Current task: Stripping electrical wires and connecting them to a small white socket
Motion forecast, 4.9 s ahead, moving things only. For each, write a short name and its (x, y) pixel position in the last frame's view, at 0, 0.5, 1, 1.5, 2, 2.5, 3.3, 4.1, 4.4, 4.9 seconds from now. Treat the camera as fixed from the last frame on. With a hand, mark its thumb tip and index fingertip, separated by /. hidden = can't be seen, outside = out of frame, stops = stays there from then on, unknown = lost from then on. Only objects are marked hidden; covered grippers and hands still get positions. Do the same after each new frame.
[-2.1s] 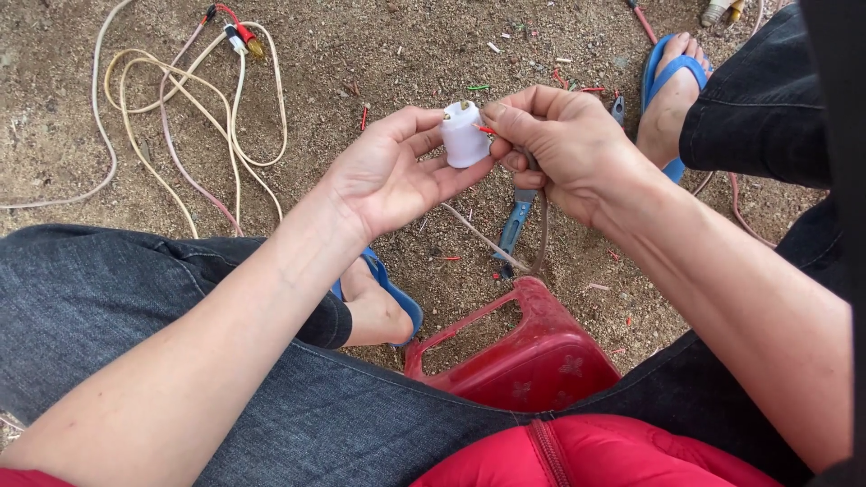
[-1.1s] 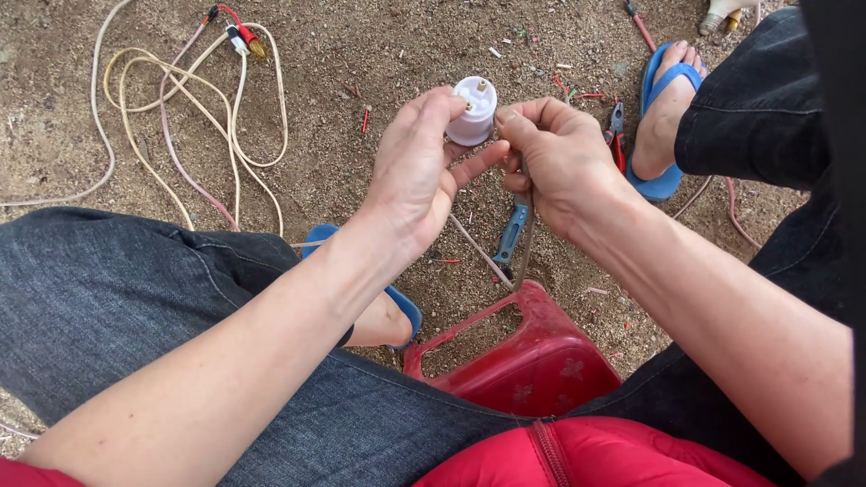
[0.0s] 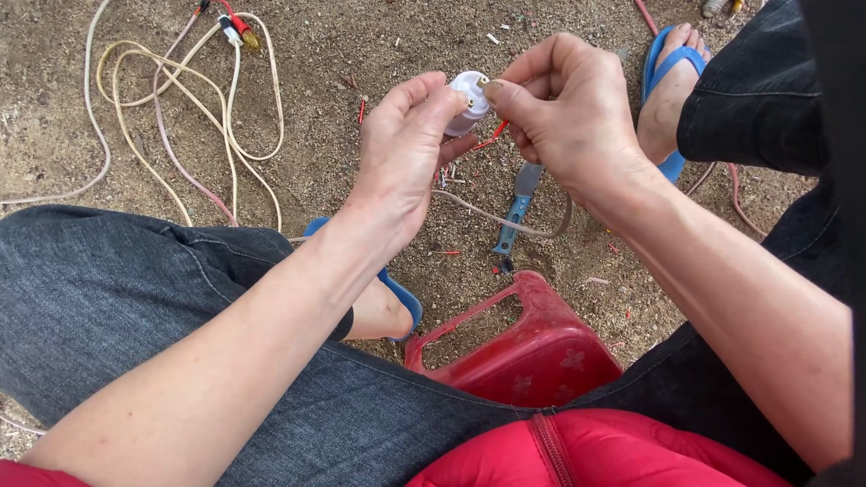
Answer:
small white lamp socket: (467, 101) (454, 97) (465, 104) (462, 99) (465, 97) (469, 100) (471, 101) (469, 100) (468, 105) (463, 119)
left hand: (464, 95)/(451, 76) (439, 87)/(433, 80) (454, 98)/(451, 90) (453, 89)/(453, 74) (456, 91)/(457, 73) (451, 90)/(463, 78) (455, 91)/(473, 79) (458, 89)/(474, 78) (455, 97)/(474, 81) (454, 104)/(479, 93)
right hand: (485, 84)/(509, 85) (494, 89)/(497, 75) (507, 97)/(505, 54) (513, 92)/(511, 50) (507, 90)/(511, 51) (505, 93)/(506, 48) (508, 96)/(507, 52) (511, 89)/(507, 44) (512, 98)/(502, 55) (499, 109)/(508, 60)

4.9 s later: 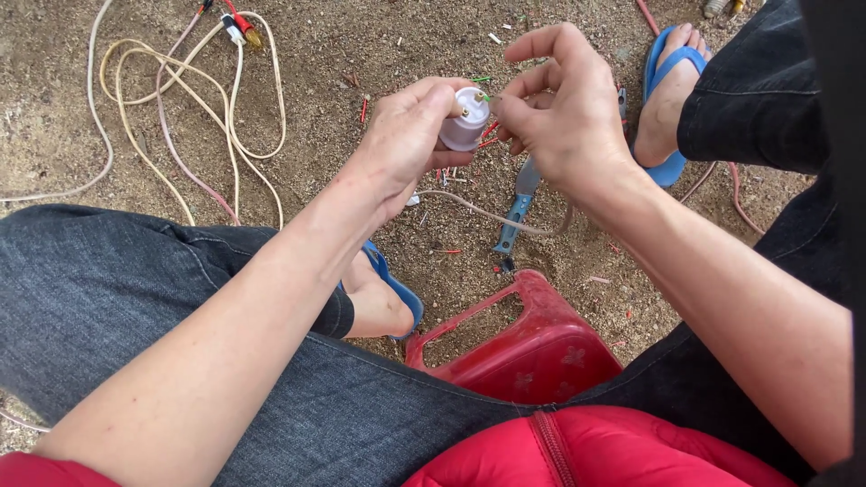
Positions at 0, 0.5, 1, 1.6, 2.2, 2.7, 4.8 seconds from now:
small white lamp socket: (465, 118) (473, 128) (474, 111) (488, 138) (495, 144) (488, 135) (456, 156)
beige cable with red and green wire ends and white plug: (559, 230) (566, 230) (562, 229) (535, 201) (534, 215) (527, 222) (497, 239)
left hand: (457, 102)/(481, 92) (482, 124)/(487, 95) (485, 131)/(490, 84) (504, 160)/(507, 111) (525, 169)/(524, 121) (514, 163)/(514, 112) (472, 176)/(469, 134)
right hand: (502, 108)/(511, 59) (495, 121)/(511, 84) (496, 114)/(512, 89) (501, 147)/(518, 124) (508, 149)/(527, 131) (498, 140)/(520, 125) unknown

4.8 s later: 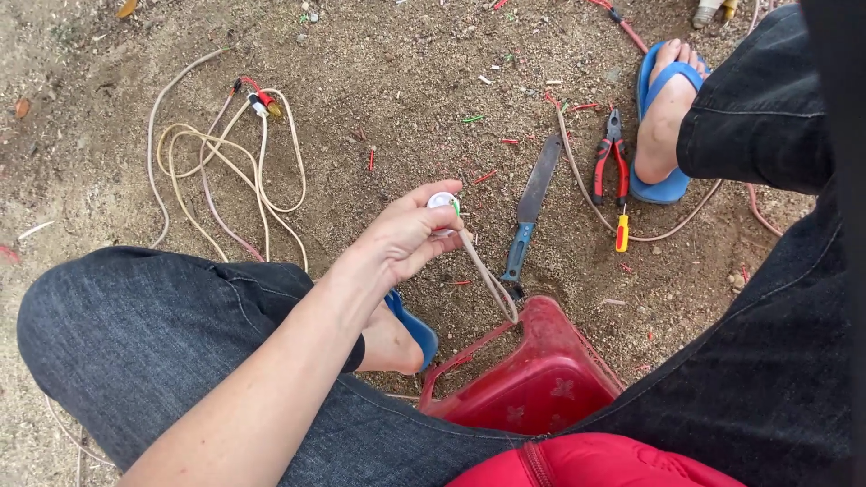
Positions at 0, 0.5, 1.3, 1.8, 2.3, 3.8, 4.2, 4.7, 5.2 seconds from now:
small white lamp socket: (444, 206) (448, 202) (423, 173) (428, 171) (427, 169) (437, 181) (435, 179) (434, 182) (442, 188)
beige cable with red and green wire ends and white plug: (490, 280) (491, 278) (473, 245) (480, 246) (478, 243) (477, 257) (481, 254) stops
left hand: (458, 225)/(456, 184) (462, 224)/(462, 182) (441, 191)/(444, 150) (448, 186)/(449, 149) (449, 187)/(447, 147) (461, 204)/(461, 158) (457, 203)/(457, 157) (459, 205)/(459, 158) (467, 208)/(467, 162)

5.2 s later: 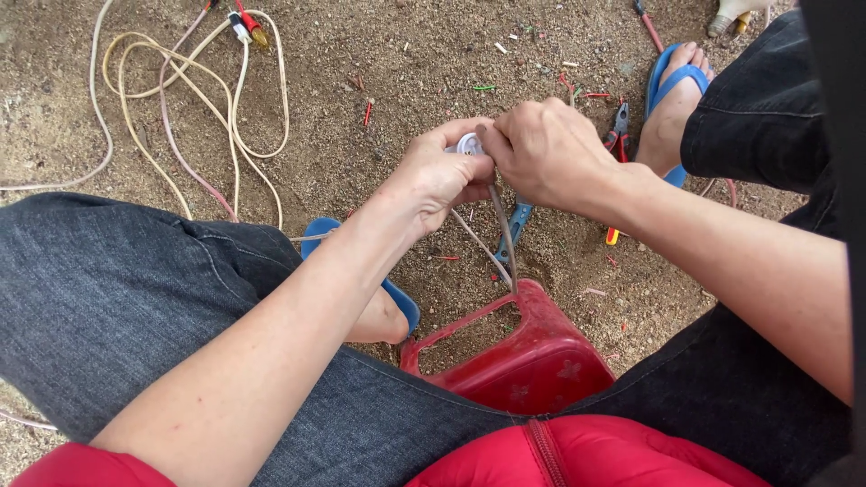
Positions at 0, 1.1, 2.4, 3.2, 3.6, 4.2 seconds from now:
small white lamp socket: (468, 146) (469, 150) (474, 153) (470, 160) stops
beige cable with red and green wire ends and white plug: (503, 227) (505, 236) (507, 240) (502, 242) (500, 250) (496, 247)
left hand: (494, 171)/(497, 122) (496, 176)/(495, 127) (499, 182)/(499, 132) (497, 192)/(494, 145) (495, 196)/(495, 151) (489, 196)/(489, 147)
right hand: (486, 126)/(516, 167) (492, 137)/(507, 175) (493, 137)/(510, 170) (495, 155)/(500, 177) (487, 162)/(502, 188) (491, 157)/(500, 176)

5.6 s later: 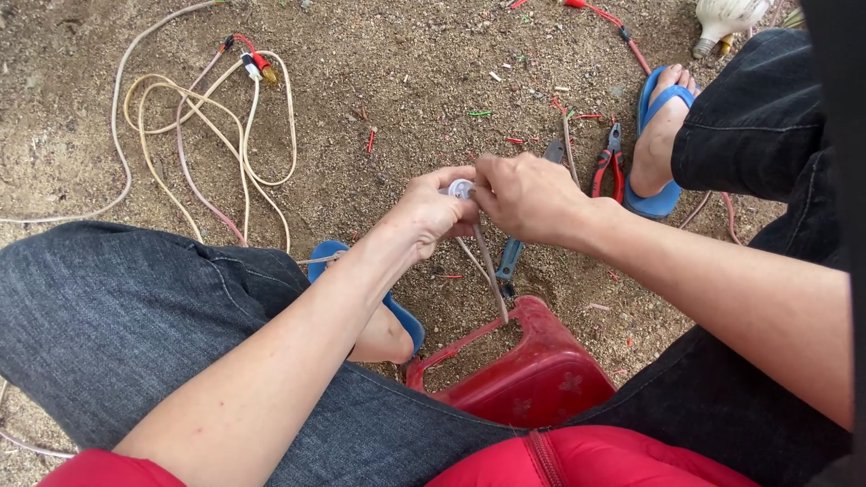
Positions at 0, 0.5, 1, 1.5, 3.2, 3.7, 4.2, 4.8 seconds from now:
small white lamp socket: (460, 189) (460, 193) (460, 188) (461, 191) (425, 229) (425, 223) (450, 211) (452, 208)
beige cable with red and green wire ends and white plug: (490, 268) (491, 278) (492, 271) (490, 281) (478, 302) (475, 291) (494, 276) (494, 271)
left hand: (479, 219)/(480, 173) (483, 215)/(475, 174) (484, 215)/(474, 169) (479, 218)/(475, 172) (446, 244)/(434, 208) (446, 235)/(434, 201) (469, 223)/(462, 189) (471, 222)/(468, 190)

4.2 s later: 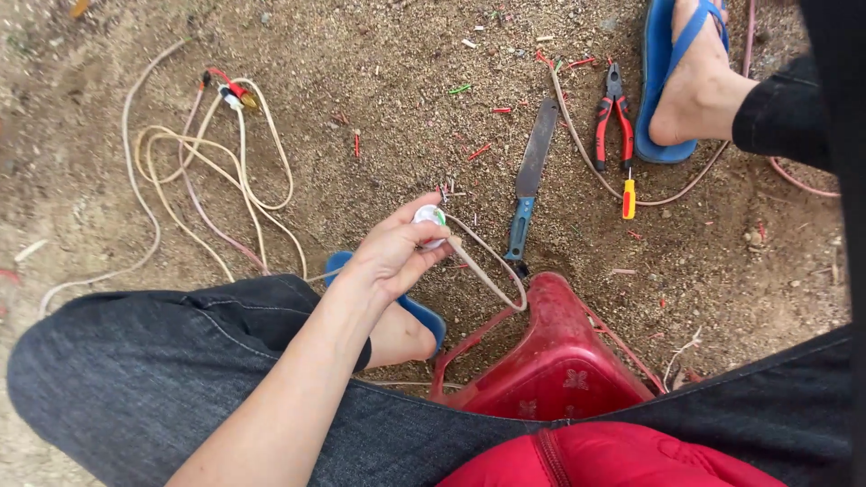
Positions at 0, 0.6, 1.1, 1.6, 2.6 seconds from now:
yellow-handled screwdriver: (629, 193) (629, 193) (629, 193) (616, 188) (545, 211)
right hand: (771, 182)/(816, 193) (634, 197)/(664, 210) (614, 203)/(627, 208) (610, 203)/(647, 185) (503, 152)/(483, 147)

